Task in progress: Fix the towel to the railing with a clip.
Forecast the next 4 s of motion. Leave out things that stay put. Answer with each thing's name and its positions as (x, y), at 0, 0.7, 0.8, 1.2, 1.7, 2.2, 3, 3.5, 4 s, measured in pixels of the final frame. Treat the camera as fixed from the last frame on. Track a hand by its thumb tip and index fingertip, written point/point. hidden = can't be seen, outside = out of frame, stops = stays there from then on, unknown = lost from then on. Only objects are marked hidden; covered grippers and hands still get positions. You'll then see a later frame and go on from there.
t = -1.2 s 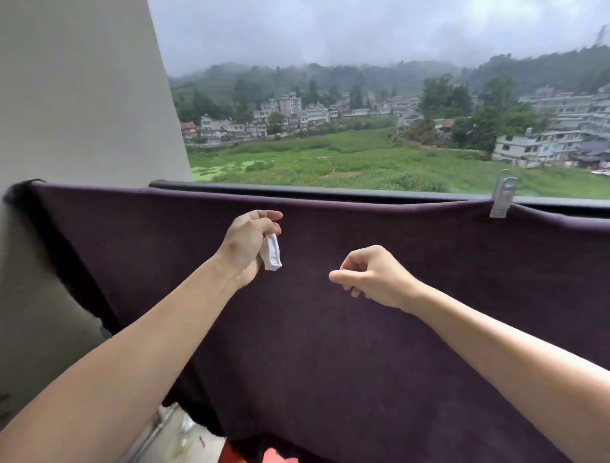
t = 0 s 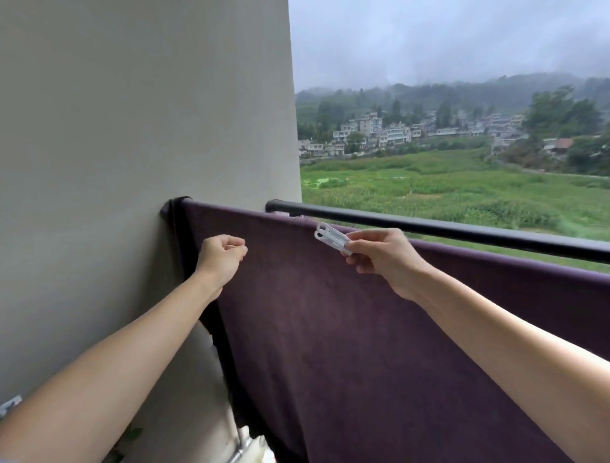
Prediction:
light gray plastic clip: (333, 239) (246, 207) (243, 208) (248, 192) (222, 192) (204, 190) (208, 189) (174, 192) (171, 207)
large purple towel: (381, 348) (381, 348) (381, 348) (264, 264) (244, 253) (240, 251) (232, 247) (219, 246) (211, 244)
left hand: (245, 249)/(247, 245) (236, 206)/(235, 208) (234, 206)/(234, 207) (183, 207)/(185, 201) (175, 208)/(180, 197) (176, 220)/(181, 219) (174, 214)/(181, 211) (160, 215)/(160, 216) (156, 214)/(157, 215)
right hand: (347, 247)/(342, 242) (252, 209)/(253, 201) (241, 211)/(247, 206) (246, 198)/(246, 188) (218, 189)/(221, 189) (204, 188)/(205, 187) (207, 184)/(210, 190) (177, 191)/(179, 193) (167, 199)/(167, 200)

